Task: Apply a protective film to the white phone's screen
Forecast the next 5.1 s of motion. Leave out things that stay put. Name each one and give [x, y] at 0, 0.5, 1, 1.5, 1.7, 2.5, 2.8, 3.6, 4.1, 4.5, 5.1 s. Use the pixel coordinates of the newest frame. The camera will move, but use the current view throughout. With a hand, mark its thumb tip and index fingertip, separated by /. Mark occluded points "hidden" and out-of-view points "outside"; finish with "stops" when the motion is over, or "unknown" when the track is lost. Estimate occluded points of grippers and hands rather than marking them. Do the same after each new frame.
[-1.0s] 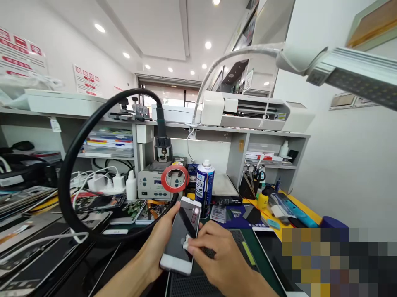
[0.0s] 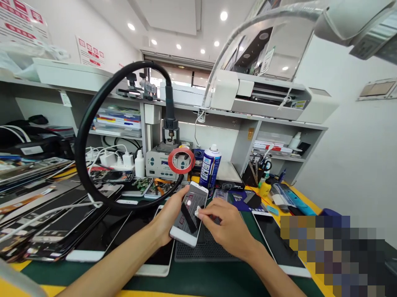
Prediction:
white smartphone: [190, 214] [190, 212] [193, 227] [199, 223] [197, 219] [192, 209] [196, 220] [193, 217] [192, 220] stops
small white cleaning wipe: [198, 212] [176, 243] [190, 210] [211, 190] [215, 190] [185, 223] [207, 197] [205, 198] [219, 139] [214, 146] [213, 146]
left hand: [193, 185]/[198, 201] [192, 185]/[204, 204] [197, 186]/[211, 205] [203, 192]/[216, 211] [200, 188]/[214, 205] [193, 185]/[204, 198] [200, 189]/[212, 208] [194, 186]/[207, 202] [192, 187]/[204, 210] [191, 188]/[204, 207] [193, 190]/[207, 211]
right hand: [202, 215]/[197, 216] [182, 243]/[176, 247] [198, 213]/[190, 211] [216, 194]/[210, 193] [220, 193]/[214, 192] [191, 226]/[185, 230] [211, 200]/[206, 201] [211, 199]/[207, 201] [216, 137]/[218, 141] [213, 142]/[217, 147] [212, 143]/[217, 149]

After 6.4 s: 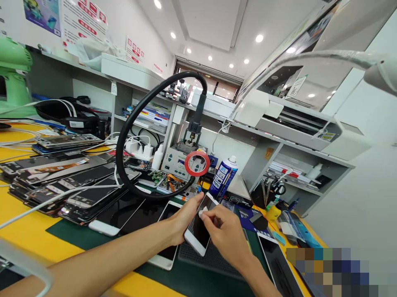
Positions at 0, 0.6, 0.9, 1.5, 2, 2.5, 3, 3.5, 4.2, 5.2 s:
white smartphone: hidden [203, 235] [206, 236] [206, 225] [203, 218] [200, 212] [201, 213] [205, 213] [206, 233] [203, 223]
small white cleaning wipe: [203, 212] [209, 211] [219, 202] [226, 202] [215, 211] [205, 229] [197, 239] [190, 232] [214, 205] [237, 204]
right hand: [205, 216]/[203, 224] [209, 217]/[208, 225] [219, 204]/[217, 209] [226, 202]/[225, 211] [214, 213]/[211, 220] [205, 231]/[203, 238] [198, 238]/[198, 244] [193, 234]/[188, 237] [215, 206]/[213, 209] [226, 204]/[225, 208]

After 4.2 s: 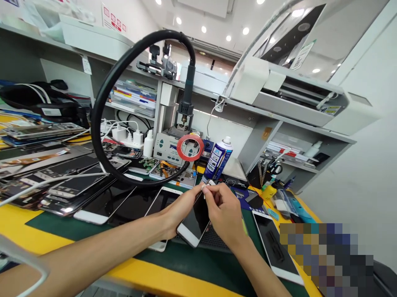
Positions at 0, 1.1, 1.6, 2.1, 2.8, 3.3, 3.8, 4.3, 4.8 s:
white smartphone: [197, 216] [196, 207] [196, 201] [199, 211] [200, 211] [198, 198] [201, 202] [202, 199] [203, 197]
small white cleaning wipe: [204, 188] [215, 184] [194, 205] [194, 199] [215, 184] [236, 186] [247, 183] [253, 197] [253, 197]
left hand: [207, 183]/[215, 203] [206, 184]/[210, 196] [201, 179]/[206, 189] [208, 184]/[211, 199] [208, 183]/[218, 205] [204, 174]/[215, 185] [205, 177]/[217, 190] unknown
right hand: [207, 190]/[206, 193] [219, 186]/[218, 190] [200, 207]/[198, 214] [202, 201]/[199, 206] [221, 186]/[218, 190] [241, 185]/[239, 191] [250, 185]/[246, 183] [209, 237]/[205, 194] [200, 239]/[201, 190]

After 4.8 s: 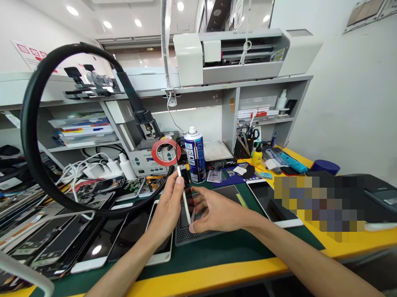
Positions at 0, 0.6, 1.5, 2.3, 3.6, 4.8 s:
left hand: [183, 178]/[185, 171] [194, 198]/[189, 166] stops
right hand: [191, 236]/[186, 189] [195, 233]/[183, 198] [197, 232]/[185, 201] [198, 230]/[186, 198] [200, 232]/[187, 202] [200, 231]/[190, 203]

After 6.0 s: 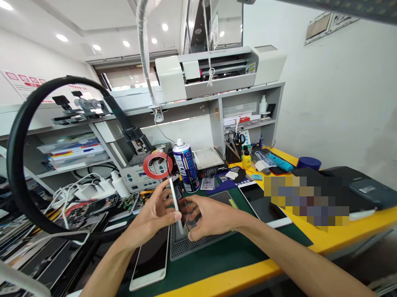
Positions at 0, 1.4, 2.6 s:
white smartphone: [176, 205] [175, 201] [143, 207]
left hand: [179, 209]/[176, 179] [175, 206]/[172, 177] [139, 193]/[157, 190]
right hand: [190, 245]/[180, 211] [188, 245]/[179, 206] [191, 221]/[182, 186]

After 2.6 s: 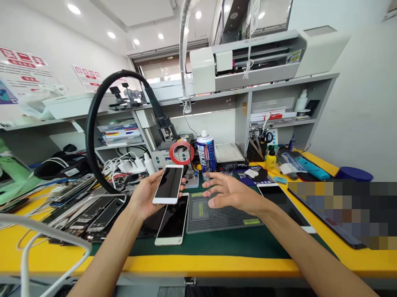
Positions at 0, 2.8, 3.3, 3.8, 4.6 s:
white smartphone: [169, 184] hidden [166, 225] [165, 237] [159, 241]

